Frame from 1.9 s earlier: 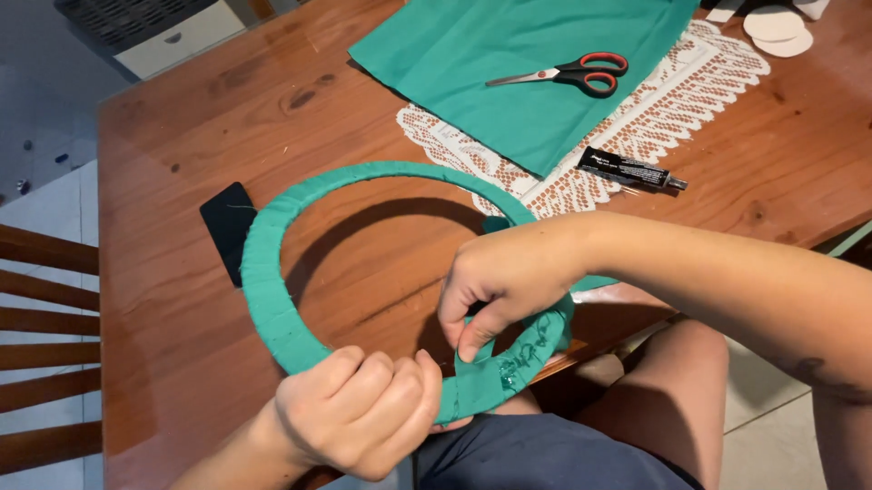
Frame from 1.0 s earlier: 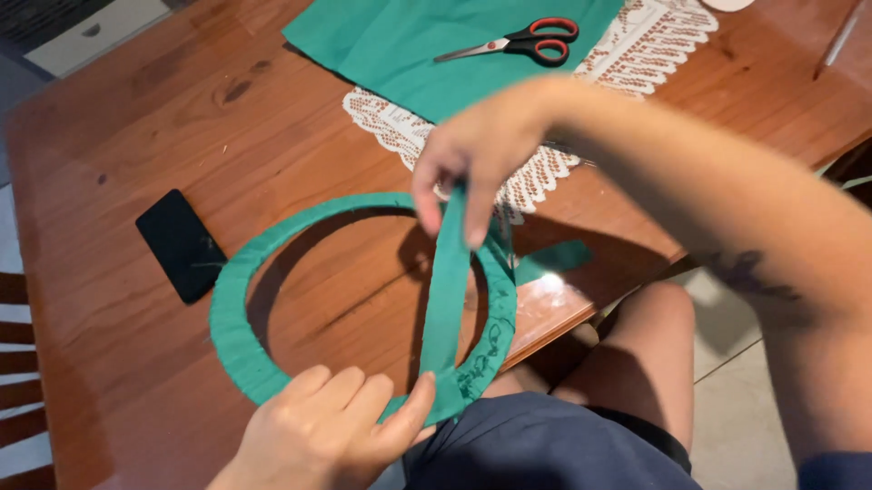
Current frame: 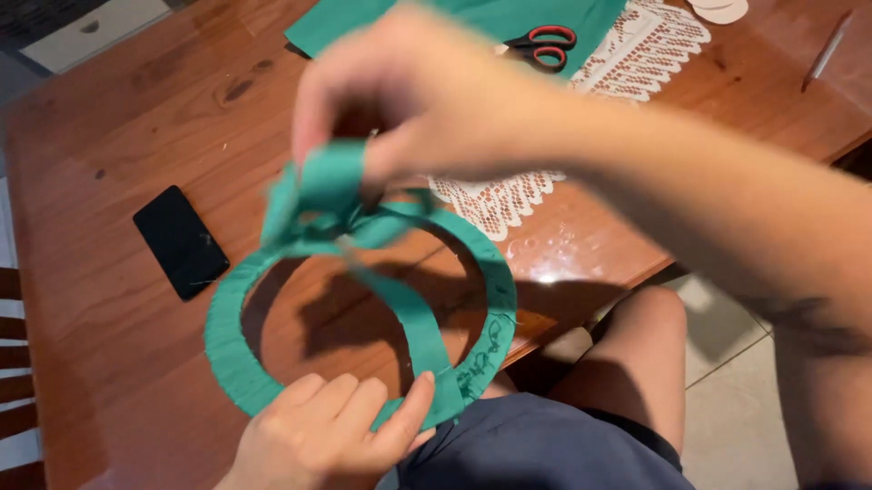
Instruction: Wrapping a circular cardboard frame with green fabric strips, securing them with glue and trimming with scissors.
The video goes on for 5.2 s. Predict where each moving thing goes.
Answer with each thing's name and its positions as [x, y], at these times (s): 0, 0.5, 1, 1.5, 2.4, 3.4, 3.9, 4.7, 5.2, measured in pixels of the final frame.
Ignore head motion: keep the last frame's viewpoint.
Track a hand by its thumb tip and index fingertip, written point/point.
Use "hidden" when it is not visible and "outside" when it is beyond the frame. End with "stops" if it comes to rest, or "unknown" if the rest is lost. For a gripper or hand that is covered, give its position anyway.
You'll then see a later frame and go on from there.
green fabric-wrapped cardboard ring: [360, 320] [327, 254] [331, 238] [330, 252] [353, 275] [355, 299] [353, 323] [295, 255] [287, 241]
long green fabric strip: [334, 204] [389, 297] [382, 288] [416, 327] [422, 201] [252, 109] [393, 271] [340, 270] [368, 381]
left hand: [437, 429]/[422, 384] [350, 286]/[346, 257] [337, 267]/[335, 238] [356, 281]/[353, 257] [408, 348]/[390, 316] [385, 383]/[427, 354] [377, 395]/[424, 357] [266, 289]/[291, 250] [227, 273]/[248, 244]
right hand: [304, 181]/[314, 170] [392, 332]/[372, 240] [379, 309]/[363, 322] [425, 382]/[404, 397] [438, 152]/[388, 161] outside/[268, 10] [311, 263]/[365, 198] [347, 288]/[337, 282] outside

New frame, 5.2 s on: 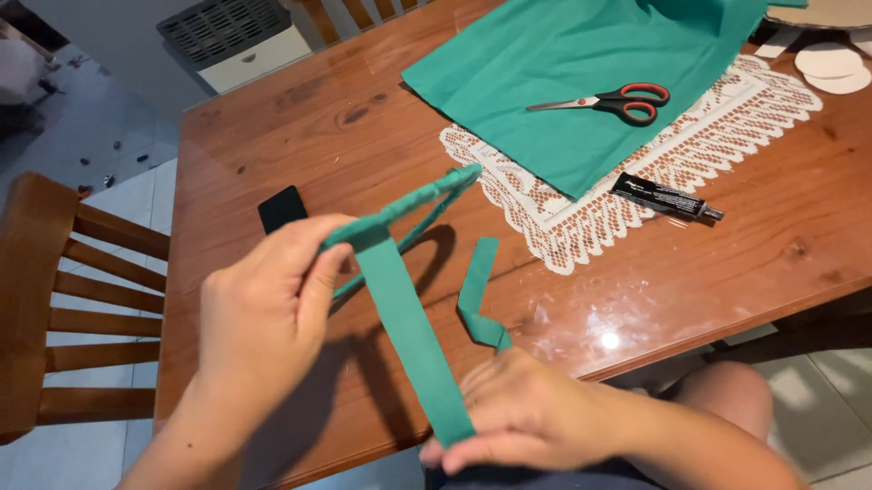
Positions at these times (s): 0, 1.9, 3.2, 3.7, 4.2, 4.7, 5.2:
green fabric-wrapped cardboard ring: [381, 231] [402, 314] [420, 283] [452, 297] [443, 357] [447, 370] [457, 377]
long green fabric strip: [422, 354] hidden [448, 304] [478, 312] [440, 318] [439, 367] [469, 402]
left hand: [337, 247]/[354, 228] [419, 404]/[462, 374] [339, 251]/[376, 217] [369, 250]/[405, 218] [380, 287]/[414, 259] [396, 302]/[408, 314] [412, 312]/[418, 322]

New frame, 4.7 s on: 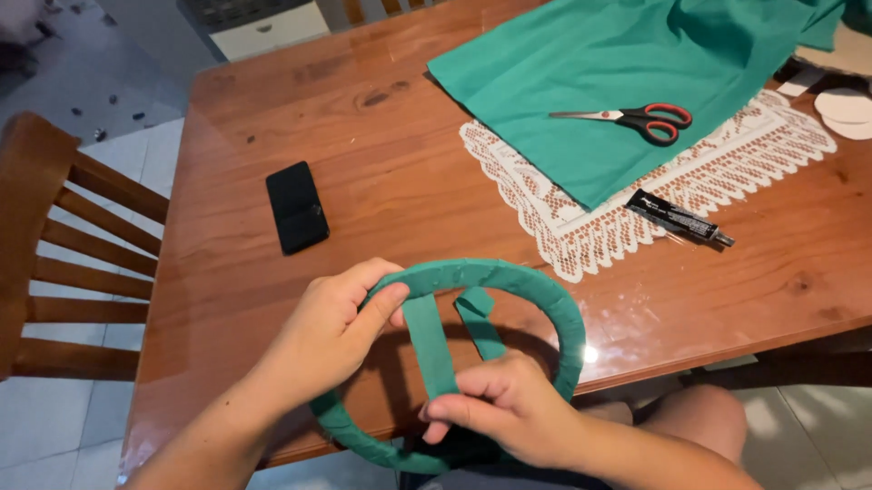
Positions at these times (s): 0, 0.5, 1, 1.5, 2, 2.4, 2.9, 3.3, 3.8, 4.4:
green fabric-wrapped cardboard ring: [447, 365] [454, 373] [459, 390] [470, 395] [462, 390] [457, 384] [463, 377] [455, 377] [456, 374] [476, 411]
long green fabric strip: [436, 361] [465, 398] [501, 170] [461, 284] [535, 298] [546, 288] [457, 348] [458, 405] [552, 399] [498, 230]
left hand: [404, 290]/[413, 304] [416, 303]/[420, 314] [433, 322]/[430, 341] [447, 371]/[436, 355] [431, 333]/[458, 327] [432, 320]/[459, 316] [437, 315]/[454, 313] [424, 309]/[437, 313] [426, 301]/[450, 283] [456, 371]/[474, 360]
right hand: [432, 405]/[428, 429] [500, 467]/[508, 479] [639, 14]/[541, 36] [453, 240]/[433, 250] [478, 254]/[512, 274] [447, 376]/[452, 332] [445, 381]/[431, 382] outside outside [502, 189]/[493, 211]

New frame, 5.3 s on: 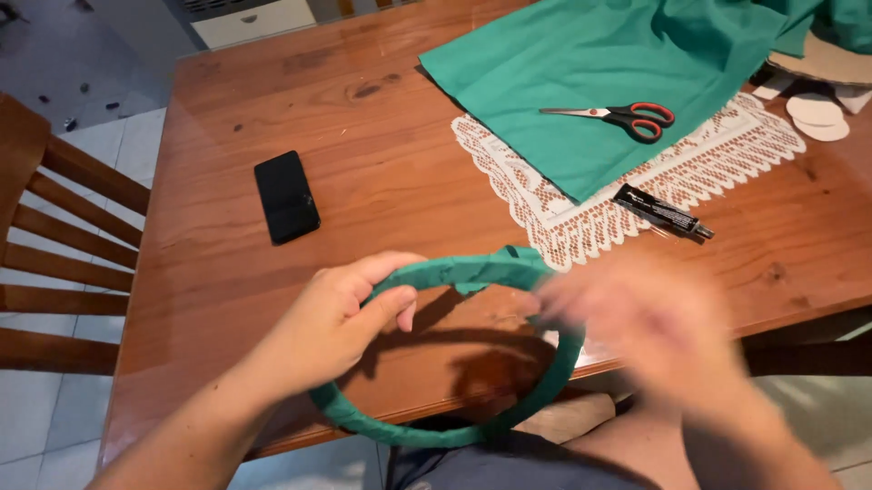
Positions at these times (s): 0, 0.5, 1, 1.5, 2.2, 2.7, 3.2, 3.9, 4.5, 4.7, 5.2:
green fabric-wrapped cardboard ring: [446, 351] [456, 354] [457, 367] [469, 381] [456, 380] [448, 372] [449, 369] [446, 370] [456, 370] stops
long green fabric strip: [511, 259] [458, 336] [474, 297] [489, 261] [523, 224] [516, 215] [455, 371] [467, 380] [457, 347] [456, 349] [592, 241]
left hand: [413, 292]/[442, 285] [424, 290]/[451, 280] [425, 297]/[451, 279] [436, 321]/[464, 311] [437, 319]/[443, 338] [435, 313]/[435, 336] [431, 301]/[421, 329] [424, 298]/[419, 325] [437, 303]/[460, 307] [434, 299]/[454, 301] [440, 309]/[440, 328]
right hand: [570, 287]/[551, 269] [442, 379]/[428, 387] unknown

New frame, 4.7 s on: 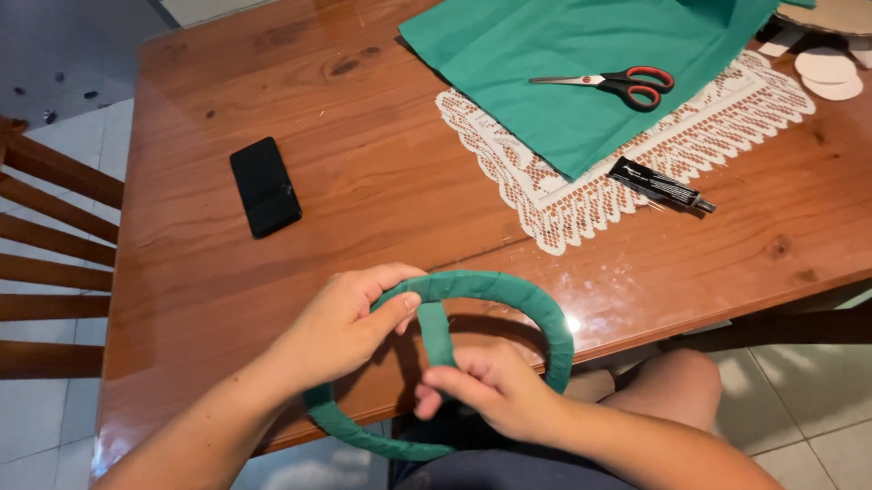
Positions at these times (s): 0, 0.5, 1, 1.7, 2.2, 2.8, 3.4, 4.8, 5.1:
green fabric-wrapped cardboard ring: [437, 365] [441, 371] [442, 378] [428, 373] [434, 367] [430, 363] [448, 383] [434, 371] [428, 369]
long green fabric strip: [439, 347] [574, 234] [502, 293] [464, 206] [445, 323] [446, 386] [532, 158] [467, 273] [446, 348]
left hand: [413, 295]/[437, 295] [420, 306]/[421, 326] [415, 329]/[436, 305] [406, 312]/[421, 327] [405, 303]/[435, 300] [415, 288]/[425, 304] [443, 314]/[433, 341] [420, 307]/[427, 329] [412, 303]/[431, 306]
right hand: [428, 373]/[425, 402] [569, 261]/[527, 274] [439, 277]/[428, 291] [481, 348]/[474, 336] [429, 357]/[416, 369] [459, 472]/[452, 476] [549, 145]/[509, 149] [434, 323]/[421, 302] [434, 395]/[427, 401]

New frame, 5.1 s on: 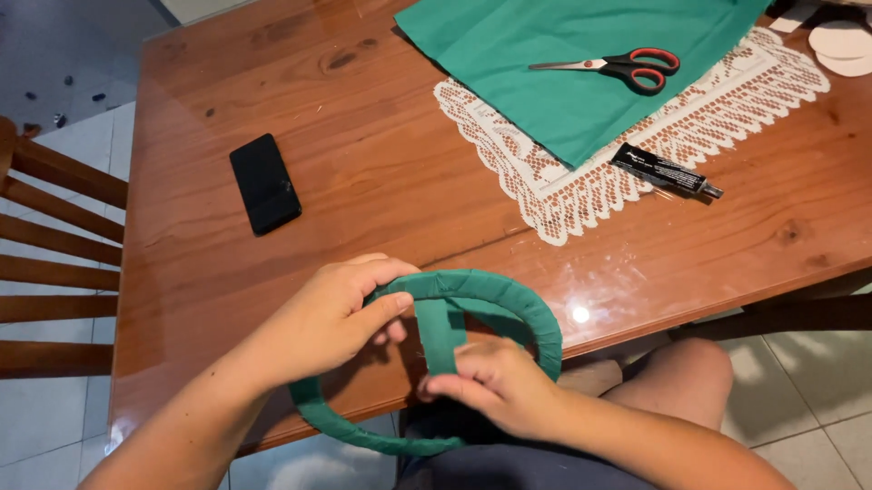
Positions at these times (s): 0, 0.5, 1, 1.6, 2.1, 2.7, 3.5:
long green fabric strip: [441, 343] [532, 379] [458, 253] [480, 219] [481, 229] [514, 370] [519, 212]
left hand: [408, 298]/[427, 301] [407, 301]/[433, 300] [422, 320]/[436, 303] [403, 307]/[426, 309] [410, 311]/[426, 324] [406, 299]/[433, 289] [411, 310]/[449, 295]
right hand: [432, 390]/[426, 396] [651, 423]/[526, 432] [446, 254]/[429, 261] [507, 343]/[496, 324] [429, 331]/[430, 306] [528, 471]/[471, 413] [631, 102]/[593, 170]

